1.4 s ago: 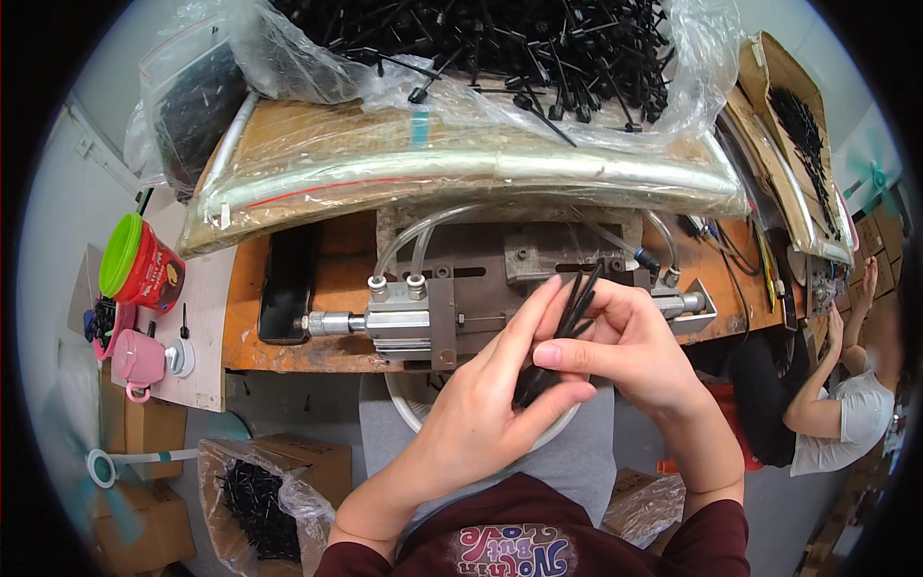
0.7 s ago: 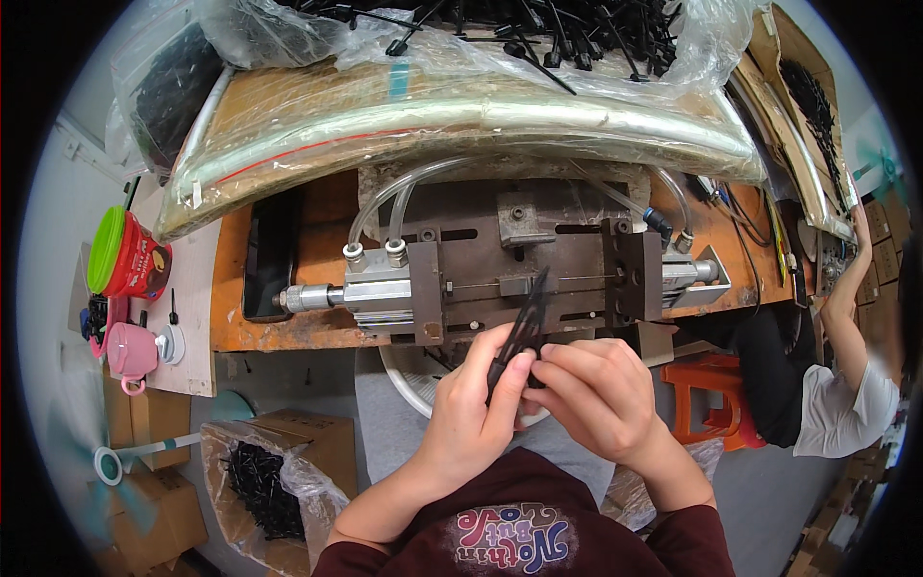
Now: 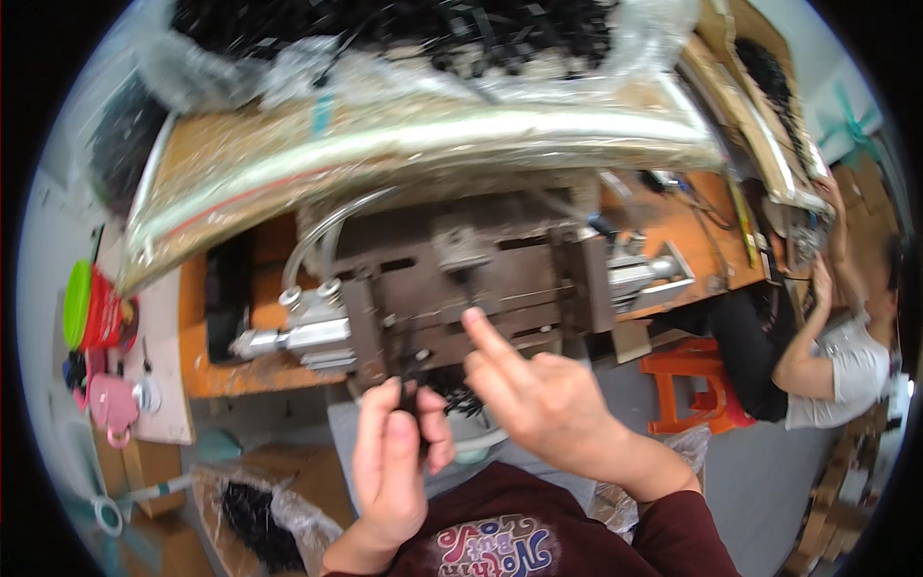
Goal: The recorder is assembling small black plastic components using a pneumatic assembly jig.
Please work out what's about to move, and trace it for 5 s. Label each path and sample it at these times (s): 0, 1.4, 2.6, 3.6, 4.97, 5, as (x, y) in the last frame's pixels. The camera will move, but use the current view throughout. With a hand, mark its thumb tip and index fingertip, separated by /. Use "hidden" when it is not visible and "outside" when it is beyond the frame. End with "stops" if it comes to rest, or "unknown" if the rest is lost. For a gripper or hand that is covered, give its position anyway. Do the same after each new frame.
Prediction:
bunch of black plastic wands: (407, 392) (381, 415) (461, 340) (389, 341) (424, 385) (429, 379)
left hand: (393, 414)/(428, 396) (389, 422)/(407, 410) (473, 363)/(503, 361) (430, 379)/(457, 353) (435, 448)/(407, 364) (438, 447)/(411, 366)
right hand: (494, 387)/(486, 365) (487, 413)/(495, 383) (494, 352)/(492, 294) (499, 411)/(510, 378) (512, 382)/(500, 361) (513, 381)/(498, 358)

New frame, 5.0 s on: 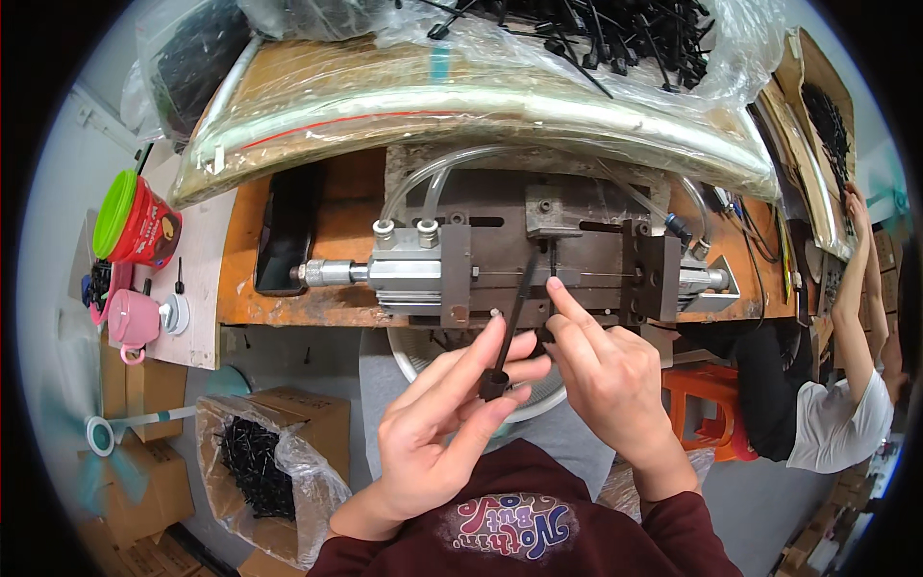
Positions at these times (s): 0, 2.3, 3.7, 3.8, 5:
bunch of black plastic wands: hidden hidden (639, 307) (630, 315) (642, 361)
left hand: (501, 399)/(497, 312) (576, 378)/(568, 360) outside outside (546, 347)/(552, 322)

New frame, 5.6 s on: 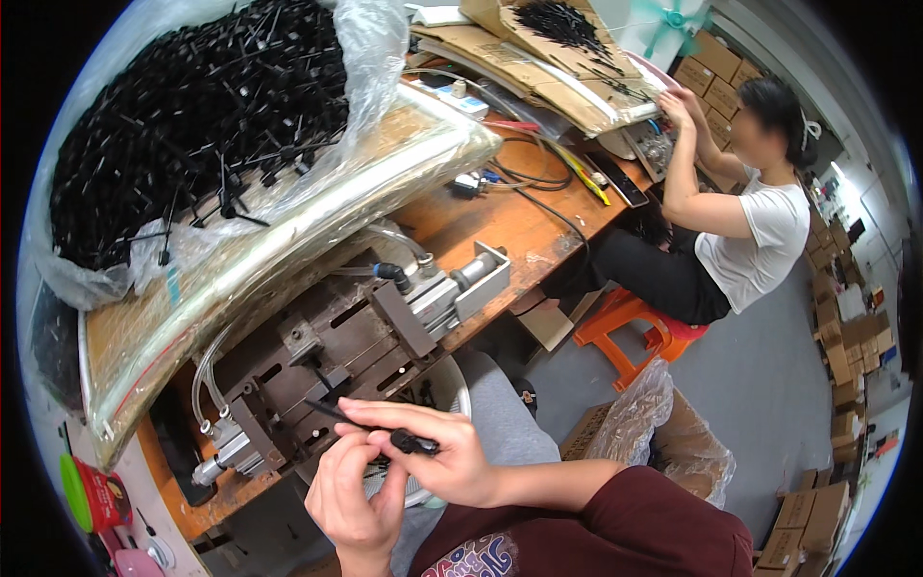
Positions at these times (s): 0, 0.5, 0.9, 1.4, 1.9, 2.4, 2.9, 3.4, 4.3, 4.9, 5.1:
bunch of black plastic wands: (387, 434) (436, 428) (446, 445) (414, 413) (410, 421) (410, 399) (366, 362) (332, 370) hidden hidden hidden
black plastic wand: hidden (324, 416) (324, 376) (329, 374) hidden hidden hidden hidden hidden hidden hidden
black plastic wand: hidden hidden hidden hidden (359, 426) (333, 375) (343, 386) hidden hidden hidden hidden
black plastic wand: (242, 213) (242, 213) (242, 213) (242, 213) (242, 213) (242, 213) (242, 213) (248, 218) (286, 360) (340, 380) (340, 374)
left hand: (389, 446)/(368, 442) (357, 454)/(344, 435) (368, 431)/(352, 413) (375, 431)/(357, 413) (396, 467)/(371, 441) (371, 436)/(359, 411) (388, 455)/(374, 429) (216, 236)/(218, 227) (307, 416)/(273, 389) (385, 442)/(364, 428) (381, 431)/(363, 419)
right hand: (377, 438)/(355, 404) (408, 422)/(401, 394) (428, 427)/(402, 423) (416, 413)/(376, 390) (398, 410)/(355, 386) (397, 443)/(380, 381) (392, 418)/(378, 399) (373, 424)/(358, 410) (314, 139)/(281, 135) (301, 173)/(277, 170) (292, 168)/(276, 162)

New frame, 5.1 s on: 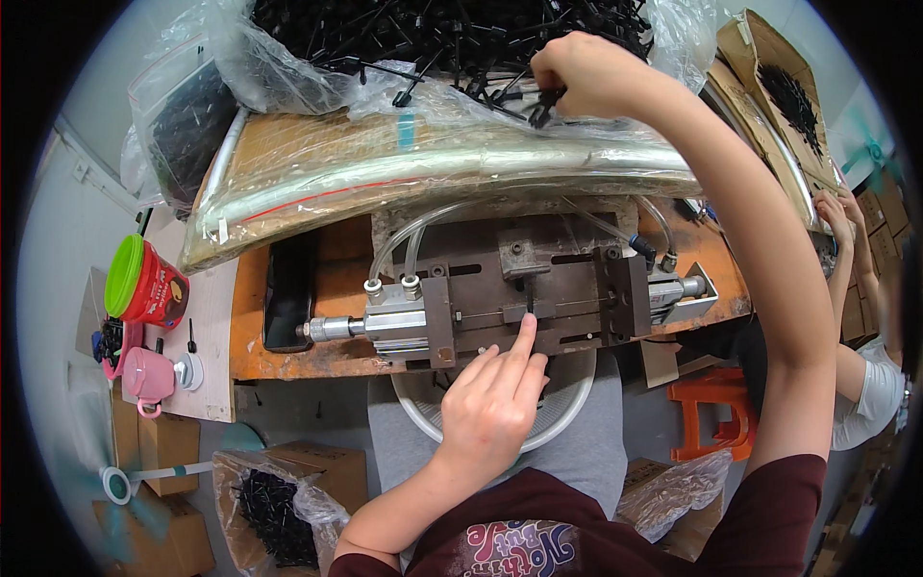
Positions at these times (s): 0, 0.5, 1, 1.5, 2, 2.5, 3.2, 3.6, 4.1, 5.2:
bunch of black plastic wands: (545, 104) (656, 22) (611, 373) (635, 361) (624, 385) (620, 368) (636, 358) (659, 337) (652, 386) (630, 384)
black plastic wand: hidden hidden hidden hidden hidden (540, 336) (532, 318) hidden hidden hidden
black plastic wand: hidden hidden hidden hidden hidden hidden hidden (572, 430) (532, 308) hidden
left hand: (541, 380)/(538, 360) (542, 377)/(537, 353) (556, 364)/(560, 325) (533, 382)/(539, 356) (538, 384)/(540, 355) (546, 404)/(549, 373) (555, 402)/(564, 366) (547, 467)/(559, 439) (534, 378)/(538, 355) (532, 381)/(536, 354)
right hand: (575, 100)/(561, 85) (641, 49)/(645, 42) (568, 353)/(588, 328) (605, 351)/(623, 337) (600, 381)/(615, 365) (603, 363)/(606, 341) (634, 354)/(626, 351) (652, 343)/(638, 338) (619, 378)/(630, 358) (611, 446)/(630, 350)

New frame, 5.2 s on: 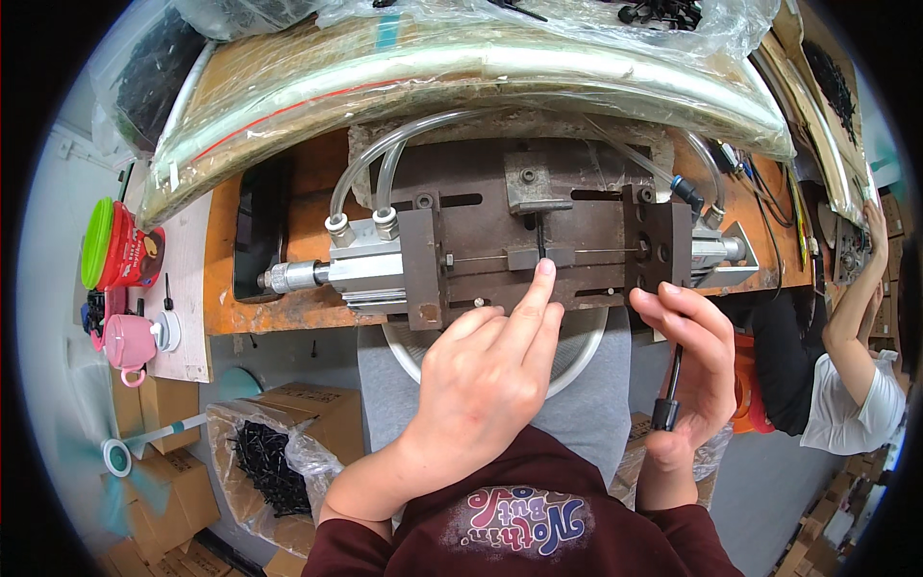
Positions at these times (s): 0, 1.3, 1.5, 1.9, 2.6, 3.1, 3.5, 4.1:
bunch of black plastic wands: (672, 381) (553, 246) (551, 289) hidden hidden hidden hidden hidden
black plastic wand: hidden (473, 4) (448, 150) (482, 288) (505, 318) (534, 291) (545, 250) (542, 251)
black plastic wand: hidden hidden hidden hidden hidden outside outside (749, 254)
left hand: (538, 341)/(546, 310) (477, 88)/(481, 34) (461, 303)/(472, 234) (487, 408)/(496, 375) (493, 422)/(503, 392) (528, 393)/(537, 364) (545, 343)/(546, 317) (544, 356)/(550, 321)
right hand: (631, 448)/(666, 323) (547, 311)/(561, 279) outside outside outside (572, 16)/outside outside (681, 352)/(710, 258)

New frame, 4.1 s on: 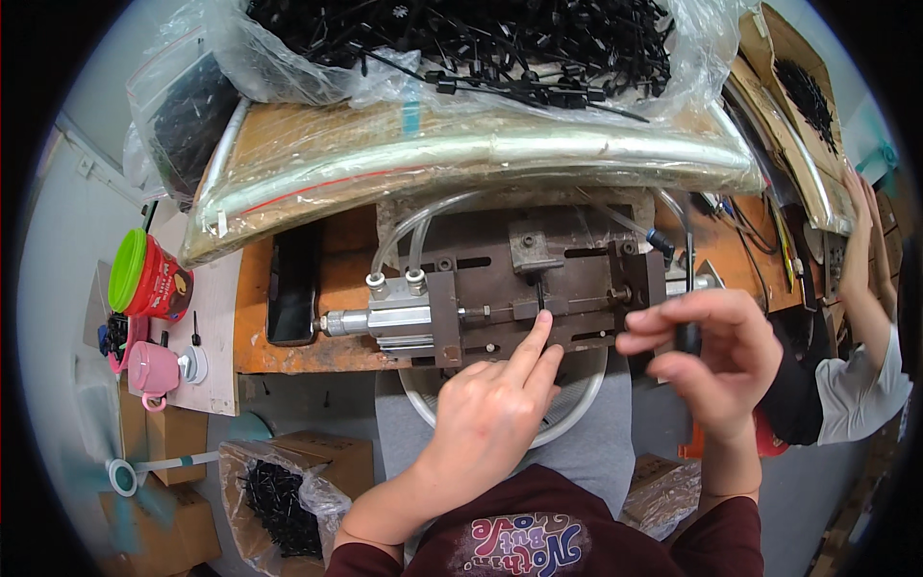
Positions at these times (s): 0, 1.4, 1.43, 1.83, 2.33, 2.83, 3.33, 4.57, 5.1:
black plastic wand: (689, 286) (543, 330) (543, 330) hidden hidden hidden hidden hidden hidden
black plastic wand: hidden (505, 241) (521, 246) (542, 307) (543, 298) hidden hidden hidden hidden
bunch of black plastic wands: hidden (581, 83) (581, 83) (574, 96) (655, 94) (609, 350) (622, 359) (633, 385) (677, 347)
black plastic wand: hidden hidden hidden hidden hidden hidden (548, 425) (543, 328) hidden
black plastic wand: hidden hidden hidden hidden hidden hidden hidden (596, 418) (543, 305)
left hand: (547, 391)/(550, 360) (512, 338)/(506, 283) (523, 353)/(518, 298) (549, 388)/(548, 367) (547, 376)/(544, 354) (547, 393)/(515, 293) (543, 486)/(541, 427) (569, 465)/(581, 431) (546, 380)/(548, 355)
right hand: (651, 369)/(670, 294) (583, 102)/(579, 71) (583, 89)/(572, 53) (595, 108)/(587, 85) (660, 107)/(649, 85) (624, 354)/(624, 324) (626, 350)/(621, 325) (648, 356)/(636, 341) (655, 354)/(668, 341)

